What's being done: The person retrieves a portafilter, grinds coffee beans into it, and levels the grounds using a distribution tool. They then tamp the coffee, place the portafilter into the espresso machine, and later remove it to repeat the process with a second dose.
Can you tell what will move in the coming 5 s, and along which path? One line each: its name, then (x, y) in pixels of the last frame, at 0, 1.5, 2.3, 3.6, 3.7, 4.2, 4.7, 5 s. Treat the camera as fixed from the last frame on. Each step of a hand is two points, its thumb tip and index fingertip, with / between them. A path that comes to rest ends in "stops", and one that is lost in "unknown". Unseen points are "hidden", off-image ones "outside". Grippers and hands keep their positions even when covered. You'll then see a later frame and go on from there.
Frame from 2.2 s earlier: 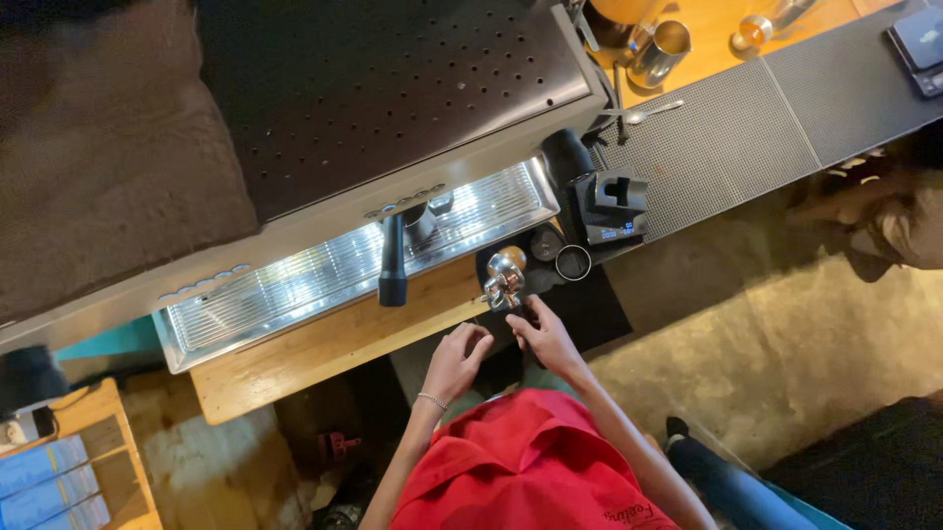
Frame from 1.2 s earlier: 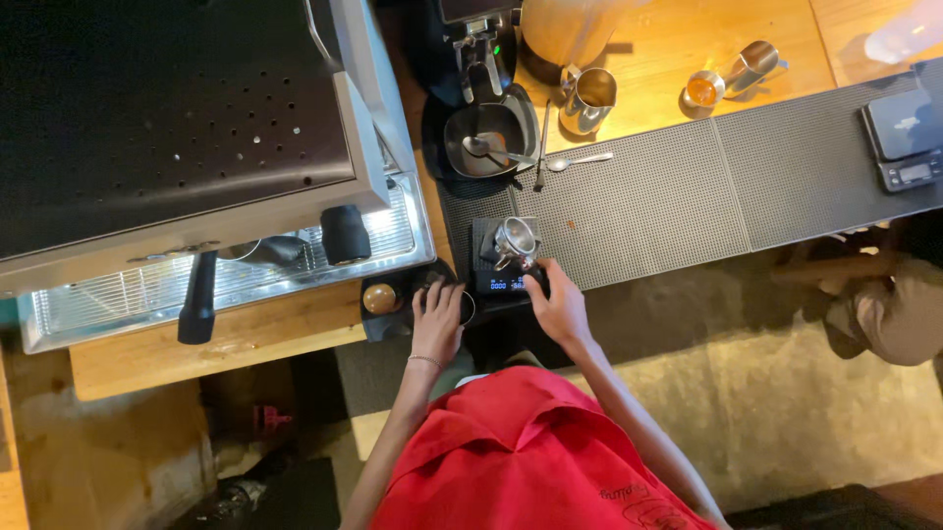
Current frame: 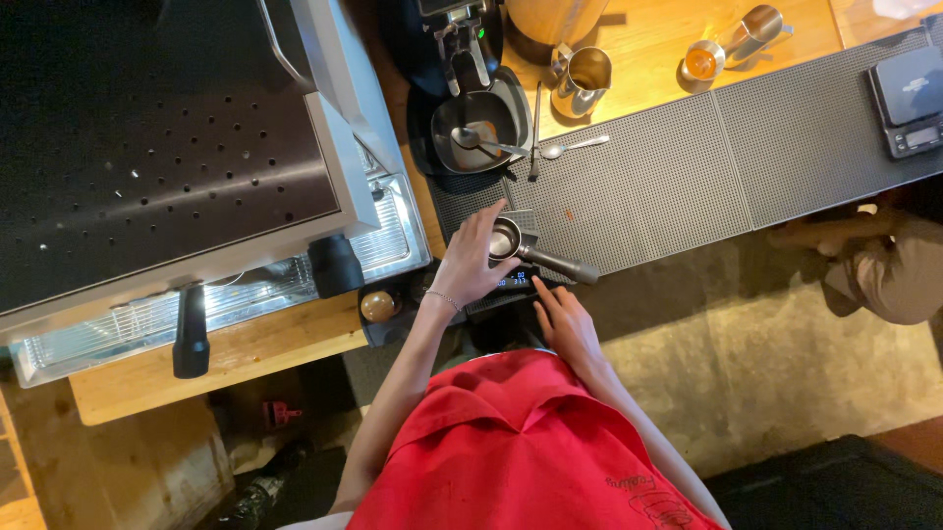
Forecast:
steel portafilter with black handle: (528, 252) (520, 248) (521, 244) (516, 244) (517, 242) (515, 245) (508, 219) (495, 150)
black dosing ring: (501, 238) (501, 240) (501, 239) (498, 237) (499, 236) (499, 238) (494, 207) (483, 128)
left hand: (519, 263)/(505, 199) (484, 274)/(475, 249) (486, 259)/(475, 237) (472, 252)/(464, 232) (472, 251)/(464, 231) (470, 247)/(461, 227) (453, 225)/(458, 207) (448, 196)/(453, 180)
right hand: (538, 305)/(535, 279) (553, 254)/(542, 244) (561, 233)/(550, 225) (543, 241)/(541, 230) (539, 244)/(540, 234) (528, 264)/(547, 263) (524, 240)/(535, 239) (506, 181)/(516, 178)

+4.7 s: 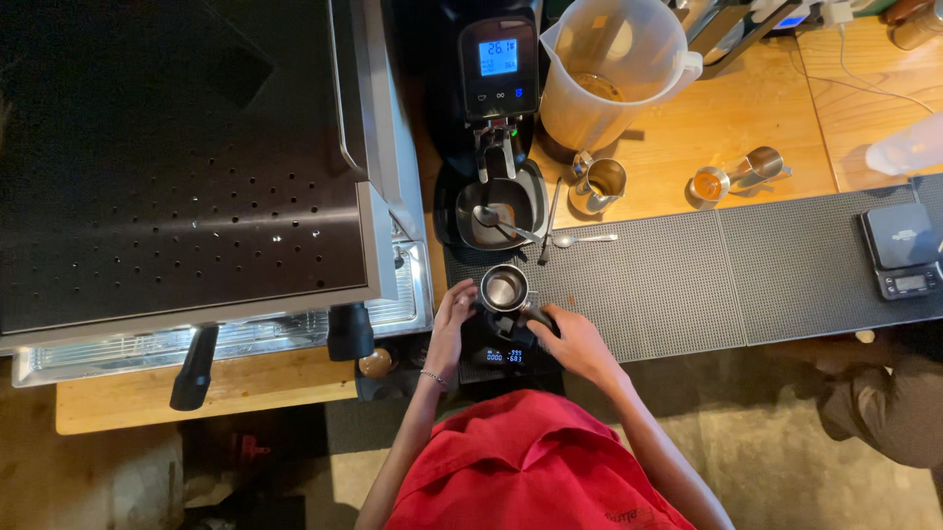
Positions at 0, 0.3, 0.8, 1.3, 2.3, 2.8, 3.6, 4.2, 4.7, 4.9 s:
steel portafilter with black handle: (516, 300) (513, 236) (502, 179) (501, 171) (500, 174) stops
black dosing ring: (504, 287) (506, 216) (499, 155) stops
left hand: (464, 298)/(470, 281) (463, 270)/(470, 256) (465, 268)/(471, 254) (470, 269)/(474, 258) (471, 275)/(475, 264) (472, 279)/(477, 267) (471, 292)/(476, 279) (471, 312)/(475, 299) (464, 320)/(469, 305) (464, 322)/(469, 307)
right hand: (528, 323)/(538, 322) (519, 266)/(529, 263) (500, 214)/(503, 217) (497, 203)/(505, 204) (498, 211)/(502, 204) (506, 235)/(514, 230) (518, 274)/(525, 262) (517, 306)/(518, 292) (511, 316)/(511, 304) (511, 319)/(509, 308)

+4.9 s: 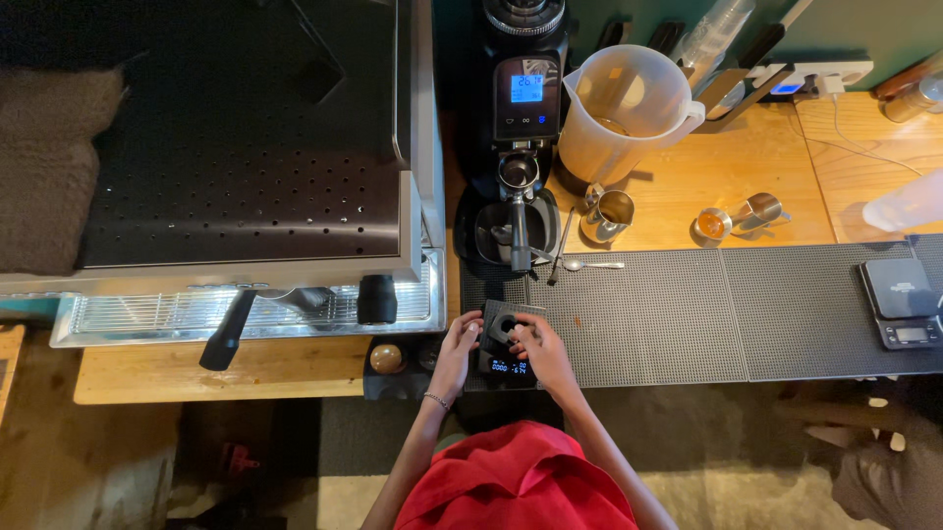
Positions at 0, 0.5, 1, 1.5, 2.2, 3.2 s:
left hand: (474, 326)/(479, 314) (471, 329)/(476, 317) (472, 330)/(477, 318) (460, 343)/(463, 328) (391, 370)/(395, 352) (245, 358)/(265, 342)
right hand: (519, 327)/(517, 318) (516, 332)/(513, 325) (518, 332)/(514, 327) (504, 341)/(498, 334) (440, 357)/(434, 351) (310, 352)/(312, 342)

